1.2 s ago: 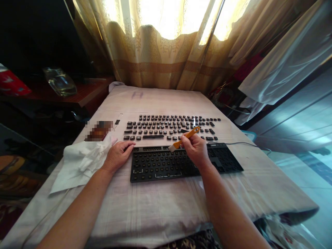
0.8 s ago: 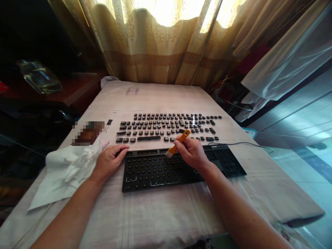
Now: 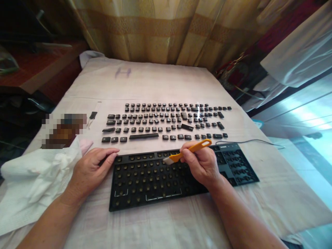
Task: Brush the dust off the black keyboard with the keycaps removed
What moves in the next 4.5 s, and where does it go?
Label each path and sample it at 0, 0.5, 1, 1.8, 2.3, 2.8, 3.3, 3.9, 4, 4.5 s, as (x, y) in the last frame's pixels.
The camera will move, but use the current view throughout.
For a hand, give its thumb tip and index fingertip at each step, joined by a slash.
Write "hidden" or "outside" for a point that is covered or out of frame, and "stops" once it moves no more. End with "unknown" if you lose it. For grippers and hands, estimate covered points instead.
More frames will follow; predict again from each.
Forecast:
small brush with orange handle: (187, 151) (186, 154) (183, 155) (182, 154) (187, 153) (184, 155) (182, 156) (183, 155) (181, 156) (195, 145)
right hand: (183, 149)/(179, 156) (182, 151)/(178, 157) (178, 154)/(175, 159) (178, 153)/(175, 158) (183, 153)/(179, 157) (181, 153)/(177, 159) (178, 155)/(174, 160) (178, 153)/(175, 158) (178, 154)/(174, 159) (192, 142)/(189, 145)

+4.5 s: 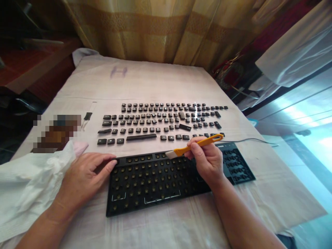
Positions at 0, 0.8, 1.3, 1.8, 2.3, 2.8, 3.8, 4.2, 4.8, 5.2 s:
small brush with orange handle: (194, 146) (188, 152) (185, 154) (188, 152) (193, 151) (185, 154) (196, 149) (198, 148) (188, 154) (212, 137)
right hand: (191, 143)/(188, 146) (184, 150)/(181, 155) (181, 152)/(179, 158) (184, 150)/(181, 155) (188, 149)/(184, 155) (181, 153)/(179, 158) (191, 146)/(188, 150) (193, 145)/(190, 150) (185, 150)/(182, 158) (210, 131)/(205, 136)

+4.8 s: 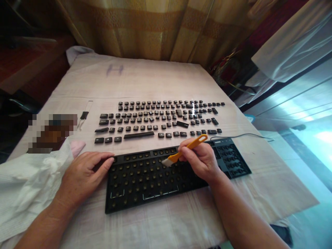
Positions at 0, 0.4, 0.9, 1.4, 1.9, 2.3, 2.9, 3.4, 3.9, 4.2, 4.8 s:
small brush with orange handle: (185, 150) (208, 133) (203, 139) (201, 144) (191, 152) (187, 154) (190, 153) (185, 157) (188, 156) (188, 157) (193, 154)
black keyboard without keycaps: (179, 171) (179, 171) (180, 174) (174, 181) (174, 180) (174, 178) stops
left hand: (112, 159)/(112, 157) (110, 158)/(112, 158) (107, 158)/(110, 159) (99, 154)/(101, 151) (103, 147)/(109, 139) (119, 150)/(123, 144) (114, 150)/(117, 147) (109, 147)/(113, 143) (106, 152)/(110, 150) (99, 154)/(104, 150) (108, 160)/(113, 156)
right hand: (181, 147)/(179, 154) (206, 127)/(201, 132) (203, 132)/(200, 142) (199, 139)/(195, 141) (187, 151)/(187, 154) (184, 154)/(182, 157) (186, 152)/(185, 156) (181, 157)/(179, 160) (183, 155)/(184, 158) (185, 155)/(183, 159) (188, 152)/(187, 155)

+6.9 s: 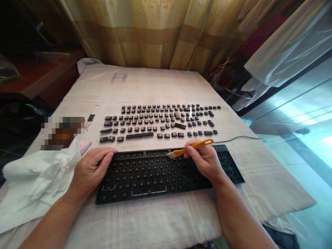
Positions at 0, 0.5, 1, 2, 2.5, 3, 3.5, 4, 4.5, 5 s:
right hand: (186, 146)/(184, 150) (183, 148)/(182, 153) (186, 147)/(183, 151) (185, 147)/(182, 152) (183, 150)/(181, 155) (179, 152)/(178, 157) (182, 150)/(180, 154) (182, 151)/(180, 157) (180, 151)/(178, 155) (182, 149)/(181, 153)

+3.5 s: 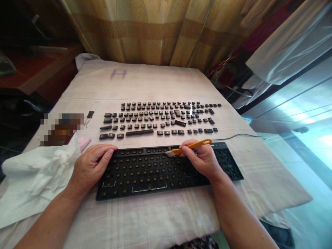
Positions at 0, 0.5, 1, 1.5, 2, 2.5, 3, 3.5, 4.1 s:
small brush with orange handle: (189, 148) (188, 149) (187, 148) (190, 147) (187, 150) (188, 149) (189, 150) (199, 143) (195, 145)
right hand: (183, 147)/(181, 151) (182, 148)/(180, 154) (180, 148)/(178, 152) (183, 147)/(181, 151) (179, 151)/(178, 156) (180, 149)/(180, 153) (183, 148)/(183, 153) (192, 140)/(190, 143) (188, 142)/(187, 148)

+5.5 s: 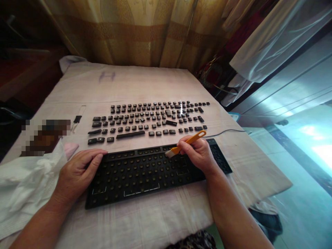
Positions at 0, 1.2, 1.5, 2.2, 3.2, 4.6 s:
small brush with orange handle: (186, 145) (183, 146) (185, 143) (185, 144) (193, 140) (187, 143)
right hand: (178, 141)/(178, 149) (176, 143)/(176, 151) (179, 141)/(178, 148) (178, 142)/(177, 149) (187, 136)/(185, 143) (181, 142)/(180, 148)

